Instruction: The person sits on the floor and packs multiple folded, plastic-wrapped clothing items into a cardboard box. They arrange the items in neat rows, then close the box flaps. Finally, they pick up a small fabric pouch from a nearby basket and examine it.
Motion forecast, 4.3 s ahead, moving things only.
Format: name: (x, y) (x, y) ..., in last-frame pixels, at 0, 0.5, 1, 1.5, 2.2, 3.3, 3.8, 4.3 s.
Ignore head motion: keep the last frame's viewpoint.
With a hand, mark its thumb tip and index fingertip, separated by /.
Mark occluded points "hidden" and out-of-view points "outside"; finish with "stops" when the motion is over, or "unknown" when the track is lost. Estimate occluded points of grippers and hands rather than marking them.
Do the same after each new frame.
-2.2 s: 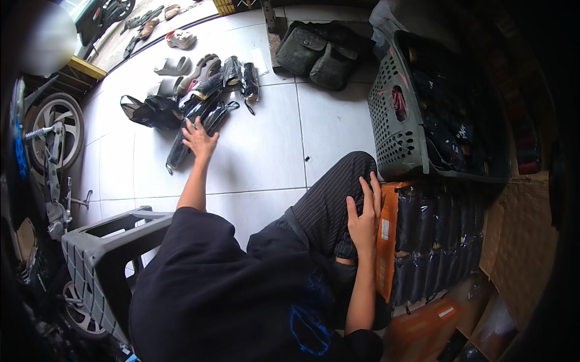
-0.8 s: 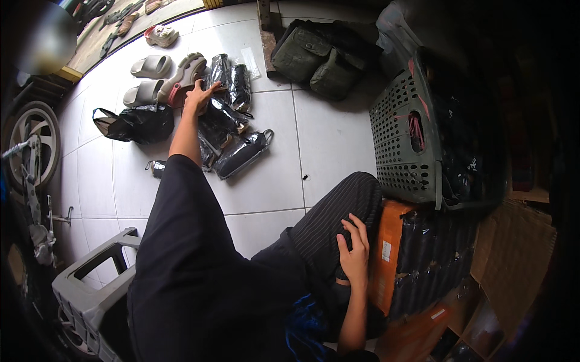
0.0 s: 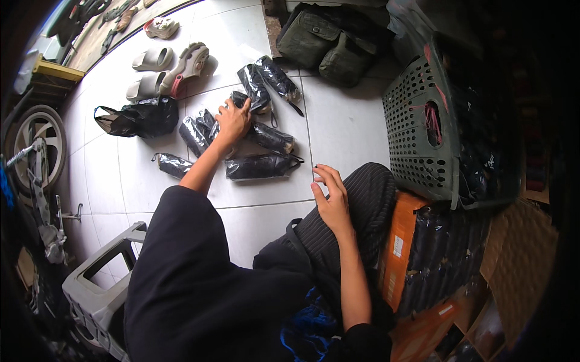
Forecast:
black plastic-wrapped folded item: (276, 78) (280, 80) (318, 128) (444, 265) (487, 222) (492, 222) stops
black plastic-wrapped folded item: (260, 167) (260, 167) (260, 167) (260, 167) (260, 167) (260, 167) (260, 167) (273, 189)
black plastic-wrapped folded item: (235, 110) (256, 151) stops
left hand: (250, 115)/(251, 101) (271, 86)/(288, 74) (309, 138)/(322, 122) (421, 252)/(451, 247) (482, 208)/(493, 212) (471, 224)/(481, 209) (315, 184)/(322, 172) (270, 184)/(272, 161)
right hand: (314, 186)/(317, 171) (319, 199)/(321, 186) (349, 222)/(367, 204) (443, 272)/(447, 261) (484, 228)/(484, 232) (474, 226)/(482, 227) (421, 260)/(436, 249) (378, 263)/(391, 250)

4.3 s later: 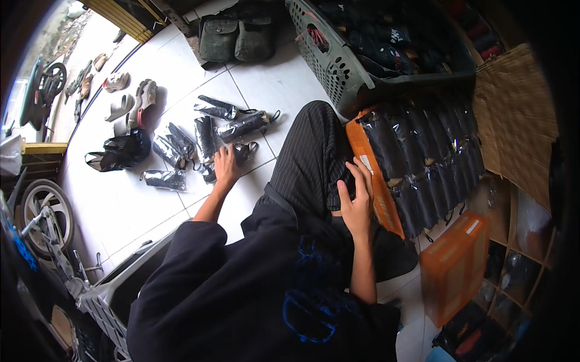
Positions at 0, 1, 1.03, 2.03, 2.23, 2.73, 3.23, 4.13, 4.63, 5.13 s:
black plastic-wrapped folded item: (230, 159) (414, 218) (420, 209) (422, 184) (428, 176) (426, 171) (424, 161) stops
black plastic-wrapped folded item: (244, 125) (244, 125) (244, 125) hidden hidden hidden hidden (253, 122) (419, 188) (436, 195)
left hand: (240, 165)/(232, 144) (397, 217)/(434, 210) (401, 220)/(438, 219) (400, 166)/(428, 164) (406, 160)/(433, 156) (404, 153)/(431, 152) (405, 160)/(431, 168) (243, 136)/(242, 121) (379, 177)/(415, 169) (399, 180)/(426, 184)
right hand: (341, 182)/(348, 164) (396, 223)/(397, 216) (407, 229)/(406, 221) (421, 209)/(424, 206) (430, 197)/(431, 196) (425, 198)/(431, 199) (432, 200)/(445, 199) (363, 191)/(370, 181) (399, 210)/(407, 205) (406, 213)/(419, 208)

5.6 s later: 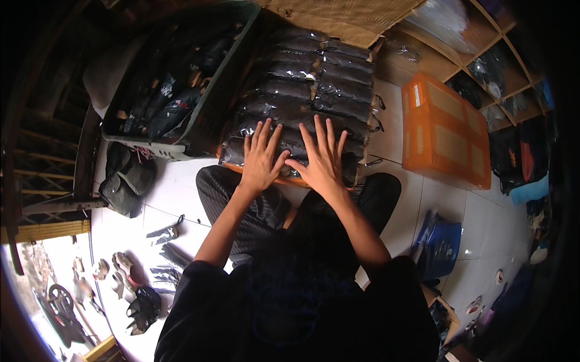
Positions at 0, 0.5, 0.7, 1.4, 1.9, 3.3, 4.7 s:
black plastic-wrapped folded item: (176, 255) (176, 255) (176, 255) (182, 251) (255, 153) (304, 105) (304, 105)
black plastic-wrapped folded item: (163, 234) (163, 234) (163, 234) (163, 234) (163, 234) (163, 234) (248, 214)
left hand: (287, 152)/(279, 126) (230, 184)/(216, 167) (191, 243)/(171, 239) (190, 262)/(193, 246) (265, 173)/(252, 149) (249, 168)/(240, 154) (243, 234)/(237, 202)
right hand: (289, 161)/(304, 125) (299, 157)/(310, 130) (304, 176)/(309, 156) (271, 203)/(266, 189) (290, 180)/(294, 152) (301, 122)/(309, 98) (250, 232)/(235, 198)

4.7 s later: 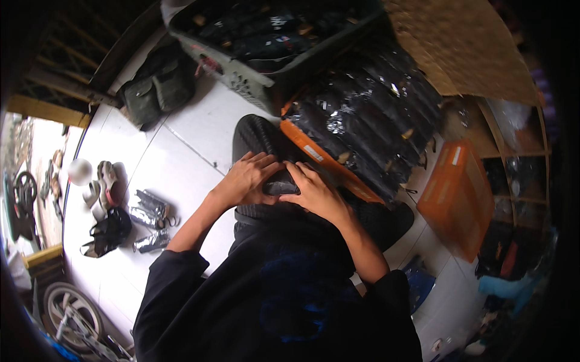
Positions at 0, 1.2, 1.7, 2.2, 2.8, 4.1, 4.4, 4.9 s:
black plastic-wrapped folded item: (276, 181) (391, 102) (393, 98) hidden hidden (399, 97) stops
black plastic-wrapped folded item: (153, 204) (153, 204) (153, 204) (153, 204) (154, 199) (305, 158) (408, 123) (405, 86)
left hand: (273, 198)/(284, 165) (386, 100)/(394, 85) (384, 104)/(393, 87) (179, 206)/(173, 193) (154, 205)/(149, 190) (272, 179)/(277, 143) (370, 131)/(403, 104) (394, 91)/(403, 77)
right hand: (283, 199)/(287, 160) (391, 113)/(404, 98) (382, 109)/(400, 96) (310, 140)/(319, 113) (295, 165)/(294, 143) (297, 182)/(330, 141) (392, 142)/(424, 117) (404, 98)/(415, 93)

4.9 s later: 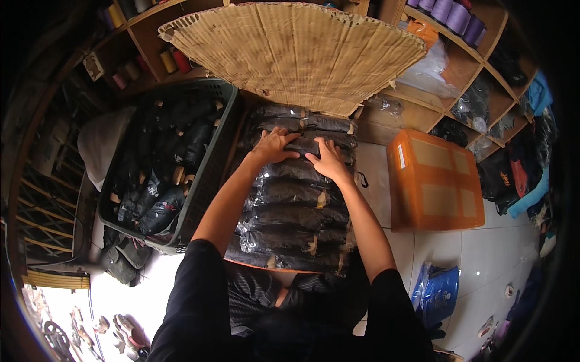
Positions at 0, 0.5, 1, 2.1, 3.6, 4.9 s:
black plastic-wrapped folded item: hidden hidden hidden (207, 316) (259, 222) (295, 143)
left hand: (296, 157)/(298, 134) (297, 155)/(297, 135) (213, 301)/(210, 293) (224, 319)/(208, 313) (261, 212)/(256, 208) (267, 136)/(260, 131)
right hand: (308, 156)/(318, 140) (297, 155)/(309, 138) (260, 253)/(256, 227) (232, 309)/(222, 298) (296, 256)/(294, 245) (325, 154)/(324, 142)

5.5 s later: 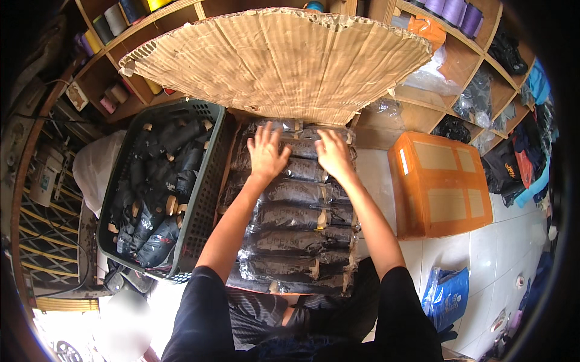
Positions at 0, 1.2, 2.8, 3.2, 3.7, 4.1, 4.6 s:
black plastic-wrapped folded item: hidden (206, 328) (259, 278) (288, 235) (291, 134) (296, 130) (291, 138)
left hand: (291, 148)/(280, 130) (215, 338)/(200, 328) (247, 260)/(247, 241) (261, 231)/(249, 209) (260, 143)/(269, 128) (265, 142)/(277, 125) (295, 206)/(296, 189)
right hand: (321, 145)/(322, 132) (248, 302)/(240, 287) (285, 267)/(285, 226) (319, 225)/(324, 208) (324, 146)/(320, 132) (331, 143)/(322, 135) (383, 101)/(405, 83)

